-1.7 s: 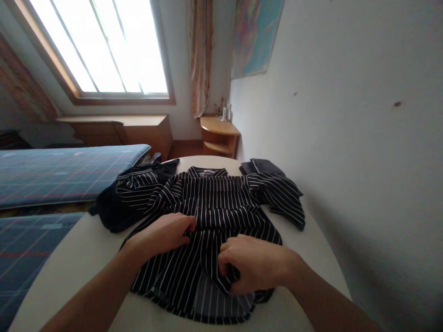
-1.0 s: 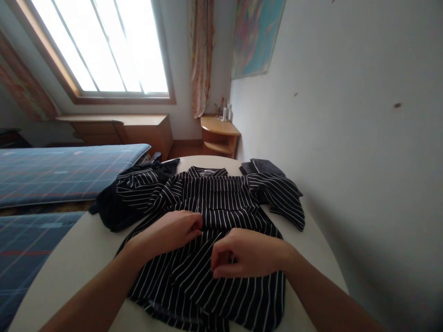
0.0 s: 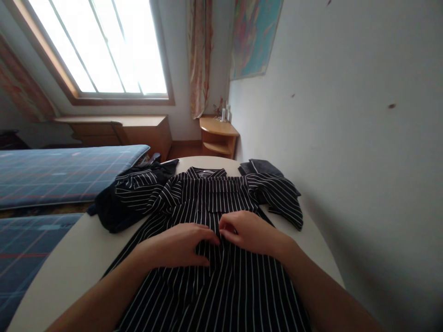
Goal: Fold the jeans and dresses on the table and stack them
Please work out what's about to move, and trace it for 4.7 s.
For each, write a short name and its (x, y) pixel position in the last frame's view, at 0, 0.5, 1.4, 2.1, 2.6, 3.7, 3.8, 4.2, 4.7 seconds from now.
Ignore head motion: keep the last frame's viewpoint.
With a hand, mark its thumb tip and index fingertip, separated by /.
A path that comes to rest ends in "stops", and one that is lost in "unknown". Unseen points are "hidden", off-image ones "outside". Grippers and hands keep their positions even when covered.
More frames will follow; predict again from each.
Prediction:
black dress with white stripes: (206, 231) (206, 236) (208, 237) (205, 253) (202, 245) (200, 235) (200, 234) stops
left hand: (207, 264)/(221, 250) (214, 234)/(220, 214) (208, 220)/(215, 202) (208, 275)/(215, 258) (174, 187)/(171, 185) (163, 171)/(162, 168) (184, 186)/(181, 183) (196, 193)/(191, 184) (199, 191)/(200, 184)
right hand: (223, 232)/(221, 234) (221, 215)/(219, 204) (221, 197)/(218, 200) (212, 270)/(207, 246) (206, 220)/(210, 206) (207, 211)/(212, 197) (208, 211)/(212, 197) (207, 210)/(212, 195) (211, 200)/(213, 191)

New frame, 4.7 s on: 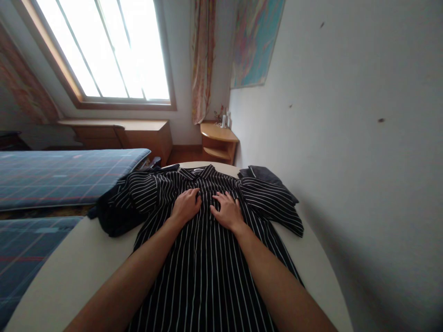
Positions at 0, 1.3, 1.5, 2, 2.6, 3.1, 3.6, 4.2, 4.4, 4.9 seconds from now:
black dress with white stripes: (202, 238) (200, 240) (201, 238) (202, 228) (203, 229) (197, 239) (200, 237) stops
left hand: (199, 196)/(201, 189) (199, 198)/(196, 190) (199, 194)/(196, 186) (199, 179)/(192, 173) (200, 176)/(195, 171) (199, 202)/(198, 193) (198, 205)/(197, 192) (199, 205)/(200, 194) stops
right hand: (211, 206)/(213, 196) (196, 212)/(204, 197) (197, 211)/(204, 196) (196, 212)/(205, 196) (195, 207)/(204, 192) (197, 217)/(199, 204) (272, 185)/(275, 181) (257, 186)/(252, 183) (257, 198)/(257, 193) (264, 186)/(266, 187)

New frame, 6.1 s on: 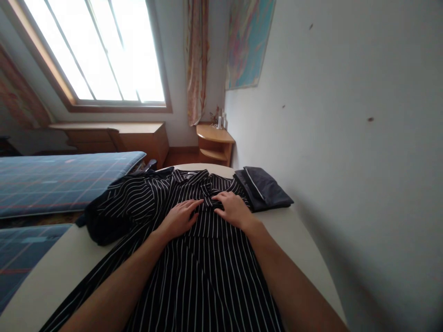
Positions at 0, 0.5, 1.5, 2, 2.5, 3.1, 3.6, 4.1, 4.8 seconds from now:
left hand: (197, 213)/(204, 201) (180, 194)/(183, 185) (184, 200)/(184, 195) (195, 207)/(199, 200) (195, 210)/(194, 206) (187, 204)/(188, 199) (191, 205)/(191, 197) (193, 207)/(195, 199) (193, 216)/(196, 202)
right hand: (216, 210)/(212, 199) (196, 211)/(194, 207) (234, 217)/(228, 213) (249, 215)/(234, 208) (239, 215)/(236, 214) (221, 226)/(215, 222) (244, 214)/(231, 202) (249, 213)/(241, 215) (236, 207)/(239, 213)

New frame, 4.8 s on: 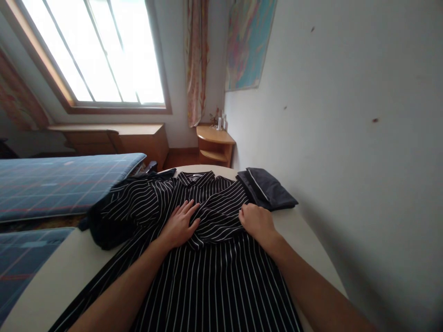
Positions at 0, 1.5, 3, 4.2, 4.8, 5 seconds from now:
left hand: (198, 219)/(200, 204) (193, 209)/(197, 201) (201, 222)/(206, 208) (207, 242)/(214, 214) (210, 246)/(218, 219) (210, 243)/(217, 220)
right hand: (242, 209)/(244, 215) (209, 197)/(213, 189) (256, 212)/(261, 217) (247, 210)/(247, 203) (250, 211)/(249, 203) (240, 209)/(236, 200)

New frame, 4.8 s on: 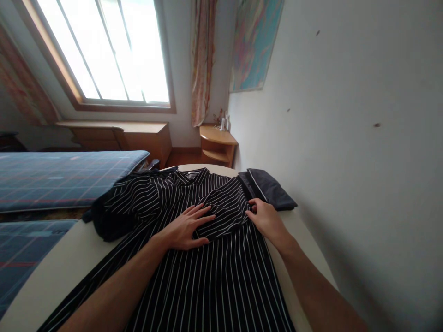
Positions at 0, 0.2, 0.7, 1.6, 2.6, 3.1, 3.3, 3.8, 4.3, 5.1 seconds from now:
black dress with white stripes: (195, 240) (195, 239) (193, 239) (195, 240) (190, 240) (187, 241) (189, 236) (195, 229) (192, 235) (187, 244)
left hand: (208, 243)/(217, 217) (208, 240)/(216, 218) (204, 221)/(213, 209) (216, 191)/(218, 188) (194, 192)/(200, 183) (203, 204)/(204, 199) (206, 199)/(207, 196) (208, 189)/(207, 185) (215, 217)/(228, 210) (209, 254)/(220, 257)
right hand: (248, 211)/(248, 203) (238, 207)/(236, 199) (219, 223)/(215, 218) (224, 217)/(219, 212) (202, 263)/(201, 234) (198, 261)/(206, 236) (207, 247)/(213, 223) (236, 243)/(241, 235) (242, 256)/(244, 247) outside/(212, 321)

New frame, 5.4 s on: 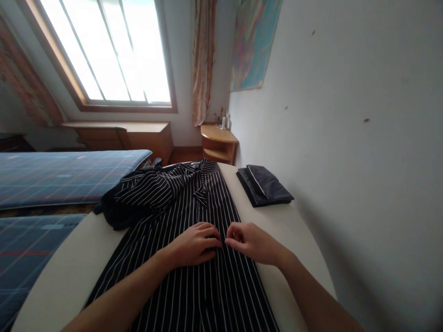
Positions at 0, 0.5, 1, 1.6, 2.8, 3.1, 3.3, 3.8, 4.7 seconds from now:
black dress with white stripes: (190, 228) (191, 228) (191, 231) (191, 234) (190, 234) (191, 234) (191, 234) (191, 233) (187, 243)
left hand: (213, 251)/(222, 249) (213, 257)/(233, 247) (214, 312)/(236, 265) (230, 319)/(233, 321) (243, 306)/(245, 302) (252, 315)/(246, 313) outside/(244, 328) (223, 317)/(235, 260) (234, 328)/(248, 322)
right hand: (227, 242)/(228, 243) (239, 225)/(245, 230) (240, 218)/(243, 220) (239, 215)/(243, 217) (233, 229)/(234, 226) (234, 227)/(234, 226) (233, 229)/(233, 227) (238, 223)/(240, 219) (242, 234)/(248, 236)

